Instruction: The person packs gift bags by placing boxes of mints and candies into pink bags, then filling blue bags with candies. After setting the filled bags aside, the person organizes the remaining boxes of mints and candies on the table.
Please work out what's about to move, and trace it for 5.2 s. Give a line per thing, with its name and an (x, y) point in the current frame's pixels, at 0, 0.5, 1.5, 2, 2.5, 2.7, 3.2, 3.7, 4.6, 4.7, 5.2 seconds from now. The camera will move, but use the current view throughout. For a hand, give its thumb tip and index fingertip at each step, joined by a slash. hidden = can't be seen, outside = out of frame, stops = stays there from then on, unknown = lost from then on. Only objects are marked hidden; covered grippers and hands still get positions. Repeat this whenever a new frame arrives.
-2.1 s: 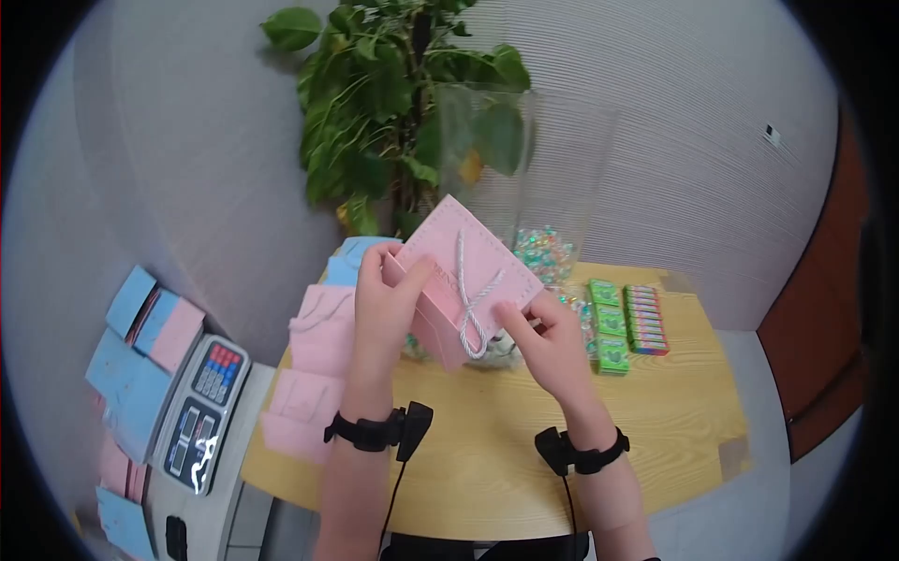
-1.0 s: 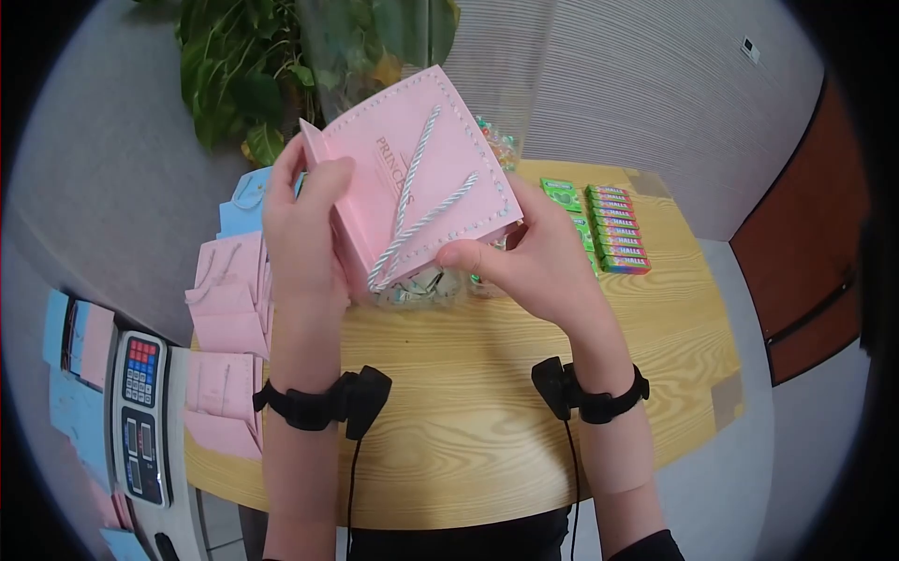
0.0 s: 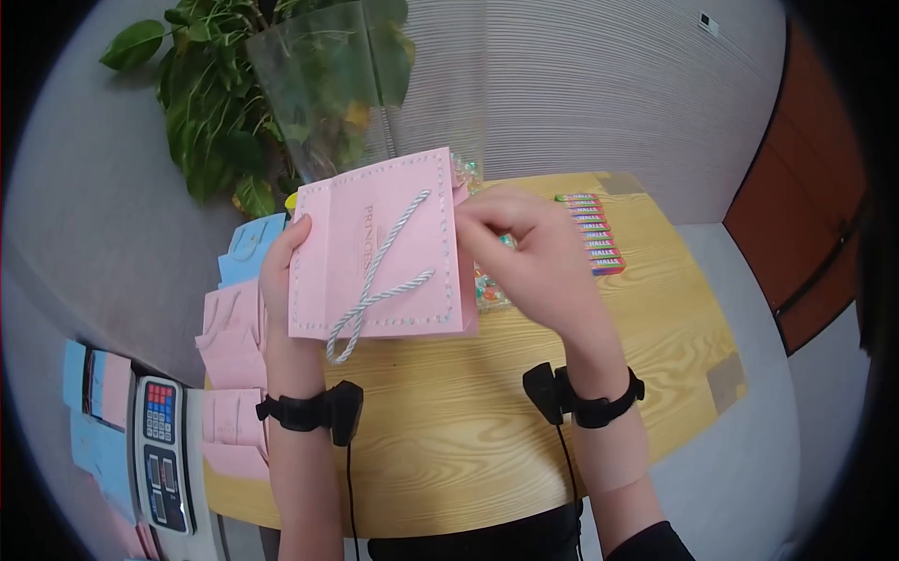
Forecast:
pink gift bag with rope handles: (382, 250) (426, 265) (384, 373) (398, 401) (408, 388) (408, 391) (404, 385) (405, 378) (402, 390) (405, 392) (425, 401)
green mint box: (549, 283) (549, 283) (549, 283) (549, 283) (549, 283) (549, 283) (545, 283) (546, 285) (434, 369) hidden hidden
left hand: (302, 219)/(339, 200) (343, 237)/(362, 207) (313, 375)/(334, 330) (329, 397)/(353, 354) (338, 389)/(364, 358) (335, 384)/(361, 358) (333, 372)/(360, 355) (331, 369)/(359, 356) (338, 383)/(363, 352) (342, 388)/(365, 351) (366, 399)/(385, 363)
right hand: (462, 226)/(451, 224) (421, 329)/(413, 242) (388, 416)/(363, 383) (427, 348)/(416, 326) (556, 248)/(568, 241) (544, 291)/(561, 283) (540, 295)/(561, 274) (545, 307)/(566, 289) (433, 385)/(427, 334) (417, 395)/(410, 351) (410, 413)/(391, 398)

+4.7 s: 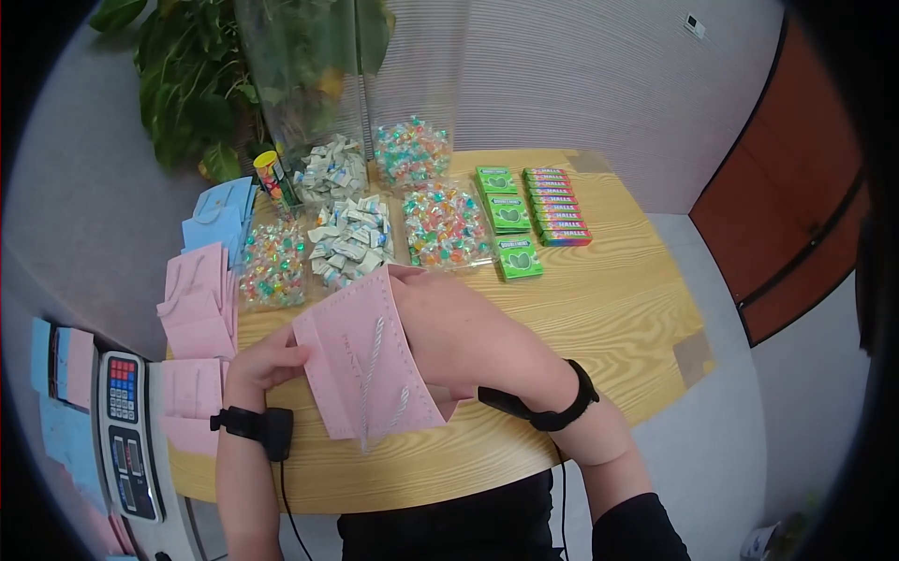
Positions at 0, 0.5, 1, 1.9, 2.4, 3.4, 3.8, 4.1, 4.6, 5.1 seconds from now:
pink gift bag with rope handles: (371, 356) (392, 365) (383, 367) (361, 361) (358, 353) (373, 358) (372, 363) (368, 355) stops
green mint box: (518, 257) (518, 257) (518, 257) (508, 251) (457, 295) hidden hidden hidden hidden (350, 343)
left hand: (307, 350)/(330, 315) (331, 362)/(349, 327) (322, 348)/(343, 326) (290, 346)/(315, 325) (291, 346)/(317, 319) (325, 358)/(339, 321) (321, 353)/(338, 326) (315, 345)/(330, 321) (302, 345)/(326, 320) (297, 345)/(324, 318)
right hand: (386, 354)/(378, 308) (379, 372)/(358, 357) (388, 422)/(361, 403) (504, 276)/(522, 258) (473, 329)/(479, 289) (354, 386)/(340, 366) (374, 436)/(359, 418) (379, 418)/(361, 401) (517, 249)/(532, 241) (520, 269)/(535, 258)

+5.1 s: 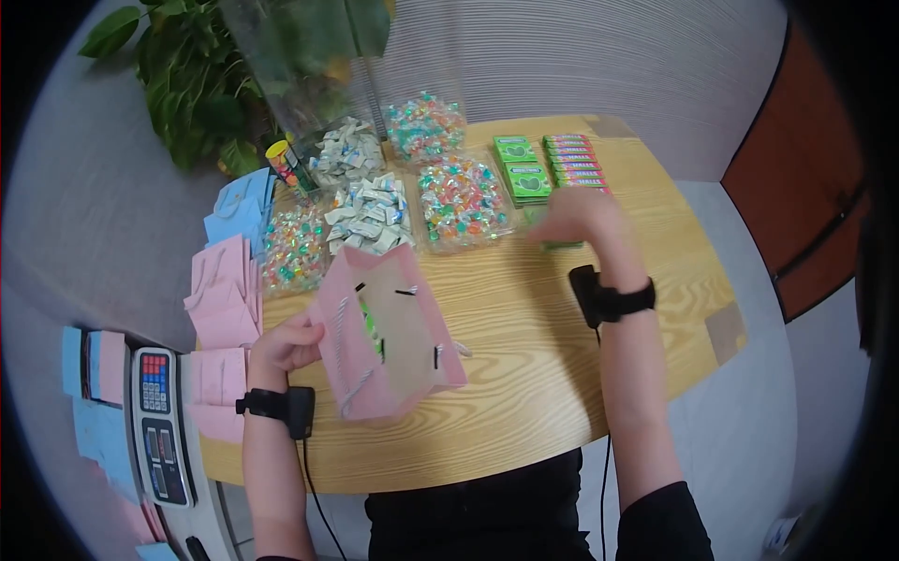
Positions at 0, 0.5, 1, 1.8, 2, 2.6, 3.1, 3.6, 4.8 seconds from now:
pink gift bag with rope handles: (385, 331) (378, 327) (403, 336) (394, 334) (394, 335) (397, 330) (396, 329) (378, 342) (385, 349)
green mint box: (548, 229) (399, 297) hidden hidden hidden hidden (380, 325) (357, 341) hidden
left hand: (316, 327)/(344, 299) (323, 331)/(348, 300) (333, 337)/(362, 307) (330, 326)/(357, 305) (331, 325)/(356, 306) (331, 327)/(357, 303) (320, 351)/(352, 312) (311, 353)/(342, 315) (321, 357)/(358, 293)
right hand: (540, 239)/(557, 226) (414, 327)/(424, 283) (370, 338)/(359, 327) (386, 402)/(383, 390) (386, 408)/(377, 386) (528, 153)/(529, 151) (512, 189)/(535, 175) (514, 196)/(536, 177) (419, 428)/(385, 404)

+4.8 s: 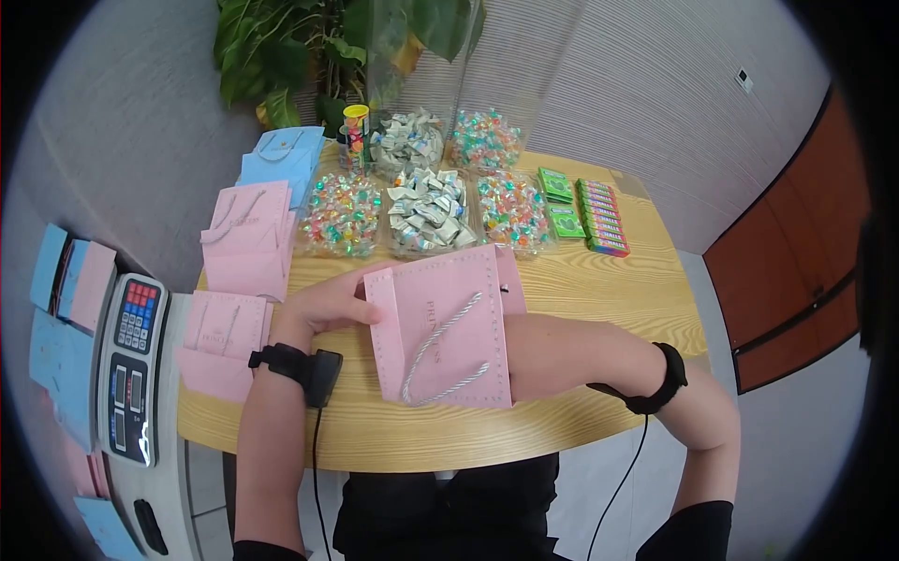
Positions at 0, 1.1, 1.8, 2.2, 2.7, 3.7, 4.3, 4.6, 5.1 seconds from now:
green mint box: (565, 220) (561, 216) (562, 263) hidden hidden hidden hidden hidden hidden
green mint box: hidden hidden (560, 222) (560, 222) (560, 222) (560, 242) hidden hidden hidden
right hand: (482, 401)/(446, 377) (558, 228)/(568, 219) (587, 291)/(577, 264) (480, 380)/(459, 363) (477, 403)/(435, 378) (561, 251)/(570, 234) (482, 381)/(469, 366) (474, 388)/(446, 377) (463, 404)/(426, 371)

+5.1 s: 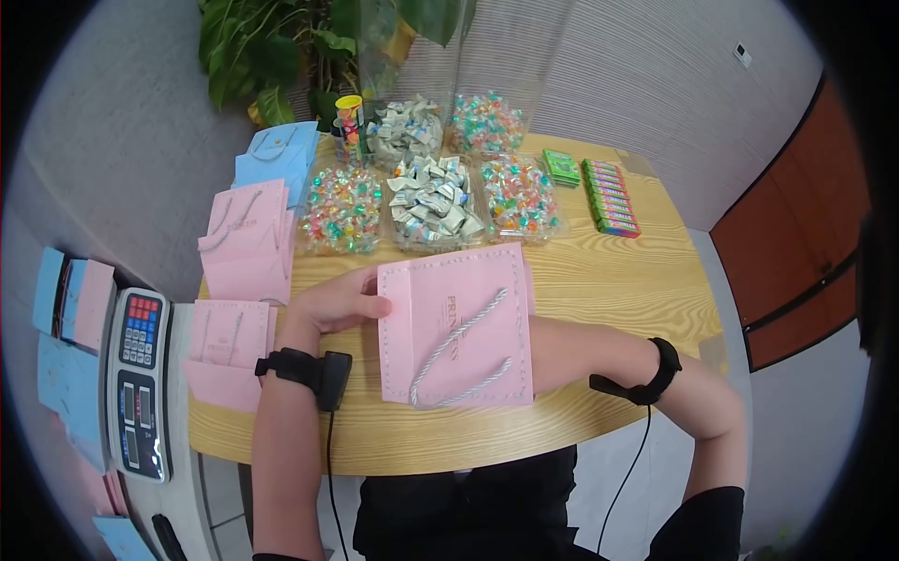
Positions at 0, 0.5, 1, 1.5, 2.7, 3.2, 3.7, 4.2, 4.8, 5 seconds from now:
pink gift bag with rope handles: (455, 325) (454, 319) (453, 318) hidden (455, 316) (446, 319) (435, 315) (422, 312) (429, 310) (429, 308)
green mint box: (560, 165) (560, 165) (560, 165) (560, 165) (560, 165) (563, 169) (570, 280) hidden hidden hidden
right hand: (480, 403)/(440, 370) (442, 339)/(424, 320) (439, 338)/(426, 316) (439, 313)/(418, 301) (579, 177)/(568, 157) (573, 193)/(574, 182) (598, 303)/(599, 285) (430, 318)/(426, 318) (424, 332)/(421, 324) (436, 324)/(433, 318)

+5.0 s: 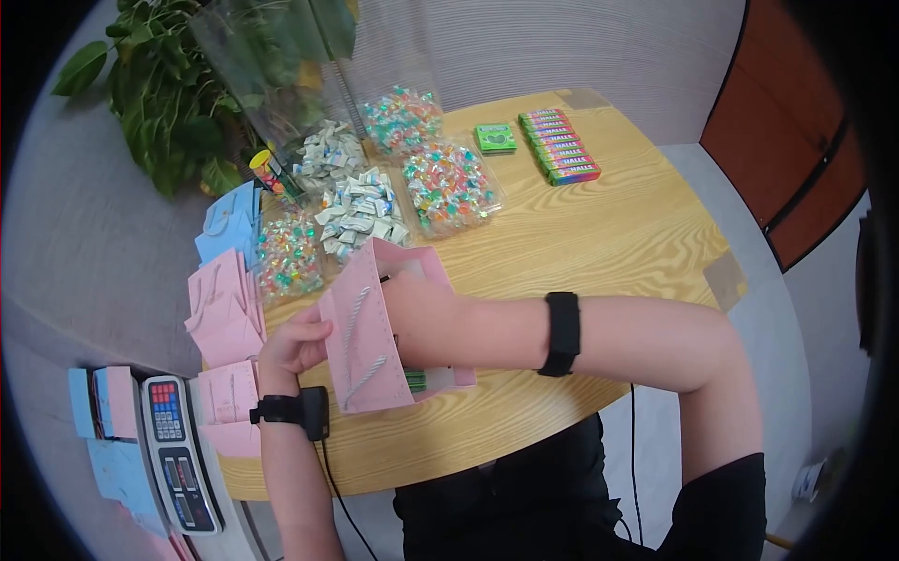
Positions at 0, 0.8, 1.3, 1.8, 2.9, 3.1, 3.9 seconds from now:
green mint box: (494, 136) (489, 135) (471, 137) hidden hidden hidden hidden
right hand: (378, 343)/(377, 337) (504, 154)/(502, 143) (508, 154)/(501, 146) (432, 332)/(406, 309) (367, 347)/(367, 337) (366, 345)/(368, 334) (407, 388)/(381, 375)

